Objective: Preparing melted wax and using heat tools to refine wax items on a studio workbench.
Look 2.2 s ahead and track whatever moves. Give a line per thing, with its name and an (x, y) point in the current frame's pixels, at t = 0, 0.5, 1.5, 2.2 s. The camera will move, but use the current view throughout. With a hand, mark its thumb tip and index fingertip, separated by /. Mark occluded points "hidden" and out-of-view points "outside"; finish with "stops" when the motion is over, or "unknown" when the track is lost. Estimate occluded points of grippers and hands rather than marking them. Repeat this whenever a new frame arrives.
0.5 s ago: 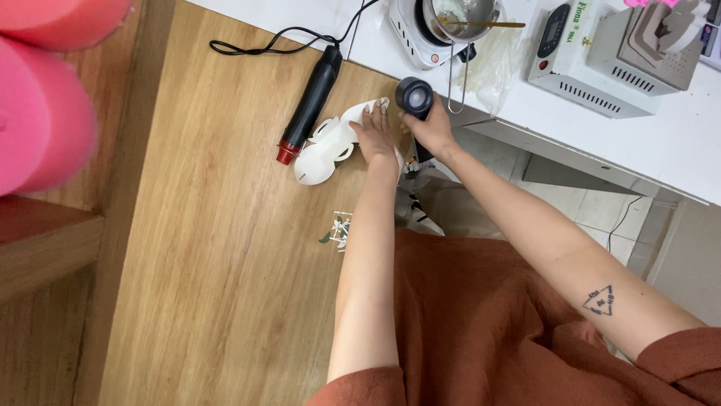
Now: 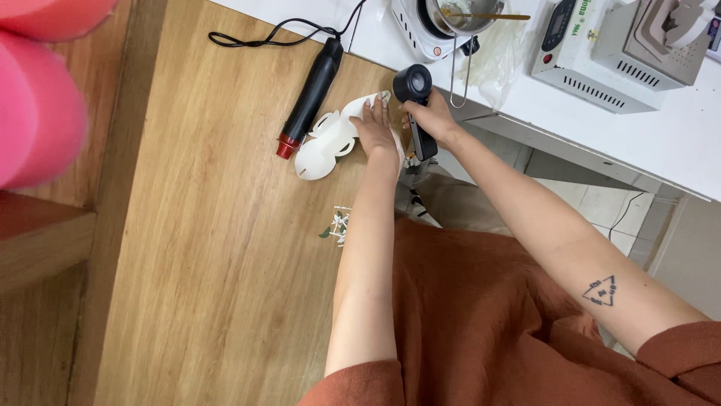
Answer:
white curved cutout piece: (336, 136) (335, 138) (333, 146) (330, 154)
left hand: (381, 144)/(386, 103) (380, 147)/(383, 104) (389, 147)/(373, 108) (385, 143)/(361, 110)

